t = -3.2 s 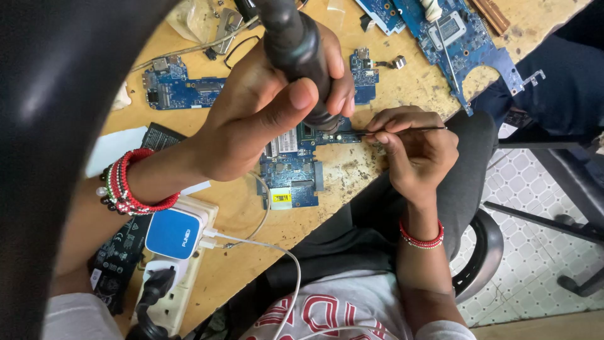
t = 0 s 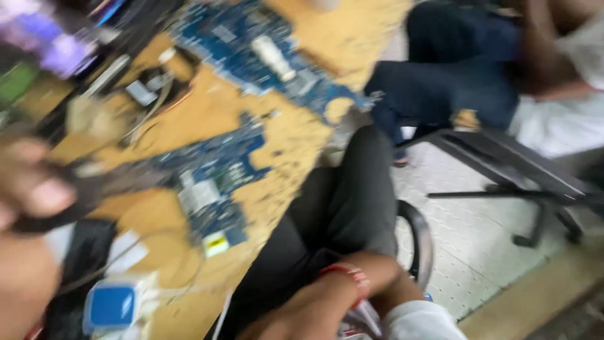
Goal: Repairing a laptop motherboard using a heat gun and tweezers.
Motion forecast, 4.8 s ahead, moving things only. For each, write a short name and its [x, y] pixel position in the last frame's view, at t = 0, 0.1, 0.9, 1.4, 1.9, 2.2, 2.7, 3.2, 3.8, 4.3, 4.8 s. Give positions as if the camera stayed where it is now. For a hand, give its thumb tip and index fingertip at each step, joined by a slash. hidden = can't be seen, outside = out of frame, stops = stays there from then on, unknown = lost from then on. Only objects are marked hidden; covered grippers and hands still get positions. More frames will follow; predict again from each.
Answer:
black heat gun: [71, 194] [72, 183] [165, 177] [177, 164] [182, 161] [184, 159] [180, 159] [186, 159] [201, 161] [255, 155] [256, 154]
black tweezers: hidden hidden [356, 147] [351, 146] [353, 146] [353, 145] [353, 145] [353, 144] [356, 150] [355, 164] [354, 164]
left hand: [35, 214]/[41, 186] [5, 217]/[59, 205] [169, 223]/[210, 157] [181, 208]/[219, 147] [187, 206]/[222, 145] [188, 204]/[223, 144] [182, 206]/[220, 142] [193, 203]/[227, 144] [205, 201]/[234, 148] [257, 182]/[275, 149] [262, 180]/[278, 150]

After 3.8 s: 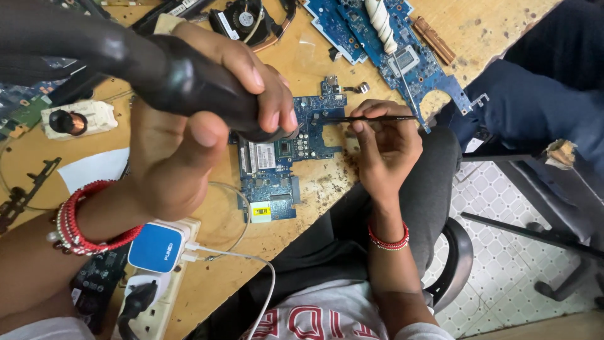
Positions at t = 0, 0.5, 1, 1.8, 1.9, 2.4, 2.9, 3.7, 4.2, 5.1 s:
black heat gun: [210, 90] [269, 98] [270, 98] [270, 99] [271, 100] [273, 102] [260, 92] [247, 82] [253, 82] [255, 84]
black tweezers: [369, 119] [367, 134] [367, 134] [366, 135] [366, 135] [366, 136] [367, 137] [354, 147] stops
left hand: [217, 129]/[246, 86] [272, 126]/[290, 97] [278, 124]/[293, 98] [277, 125]/[295, 98] [278, 126]/[295, 101] [282, 128]/[296, 102] [267, 123]/[284, 89] [255, 114]/[276, 78] [262, 113]/[283, 82] [266, 117]/[284, 84]
right hand: [357, 118]/[368, 119] [353, 136]/[365, 134] [352, 136]/[364, 134] [351, 135]/[363, 135] [351, 135]/[363, 136] [350, 136]/[363, 138] [354, 137]/[365, 139] [341, 146]/[352, 147] [340, 151]/[347, 156] [341, 149]/[351, 153]

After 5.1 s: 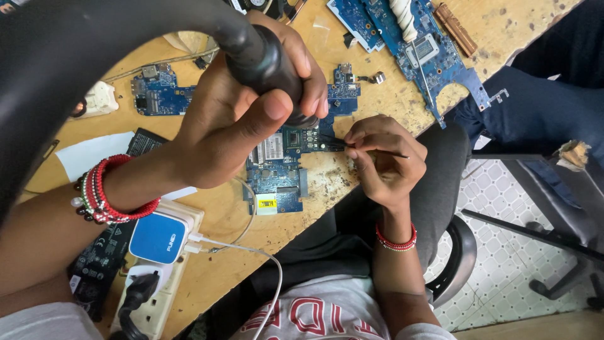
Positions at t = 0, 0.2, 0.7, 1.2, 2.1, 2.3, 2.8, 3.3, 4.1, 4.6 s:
right hand: [350, 145]/[360, 149] [350, 144]/[358, 147] [351, 144]/[360, 146] [352, 143]/[360, 146] [354, 147]/[362, 150] [355, 145]/[366, 149] [356, 139]/[370, 141] [353, 139]/[365, 139] stops

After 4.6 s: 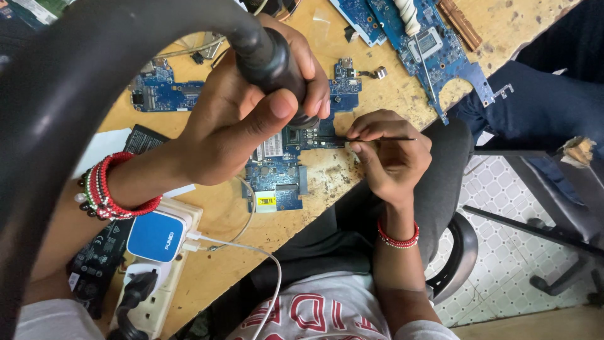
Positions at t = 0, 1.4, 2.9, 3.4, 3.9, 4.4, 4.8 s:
black tweezers: [367, 140] [363, 149] [362, 155] [384, 160] [359, 177] [360, 173] [360, 170]
right hand: [353, 139]/[364, 138] [358, 148]/[358, 156] [350, 155]/[349, 152] [368, 158]/[376, 154] [360, 179]/[371, 187] [359, 175]/[369, 182] [361, 171]/[372, 178]

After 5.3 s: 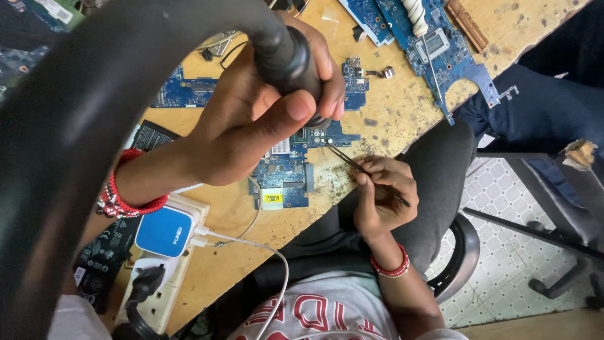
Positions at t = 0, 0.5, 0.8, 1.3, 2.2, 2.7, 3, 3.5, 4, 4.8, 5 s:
black tweezers: [367, 174] [365, 173] [364, 173] [352, 179] [367, 167] [368, 166] [379, 165] [384, 136] [383, 128] [377, 130] [376, 131]
right hand: [366, 174]/[376, 181] [362, 173]/[373, 179] [360, 172]/[372, 179] [352, 184]/[362, 190] [370, 168]/[391, 176] [370, 166]/[392, 175] [379, 164]/[403, 175] [373, 132]/[400, 136] [372, 121]/[387, 127] [368, 121]/[382, 130] [368, 121]/[381, 130]

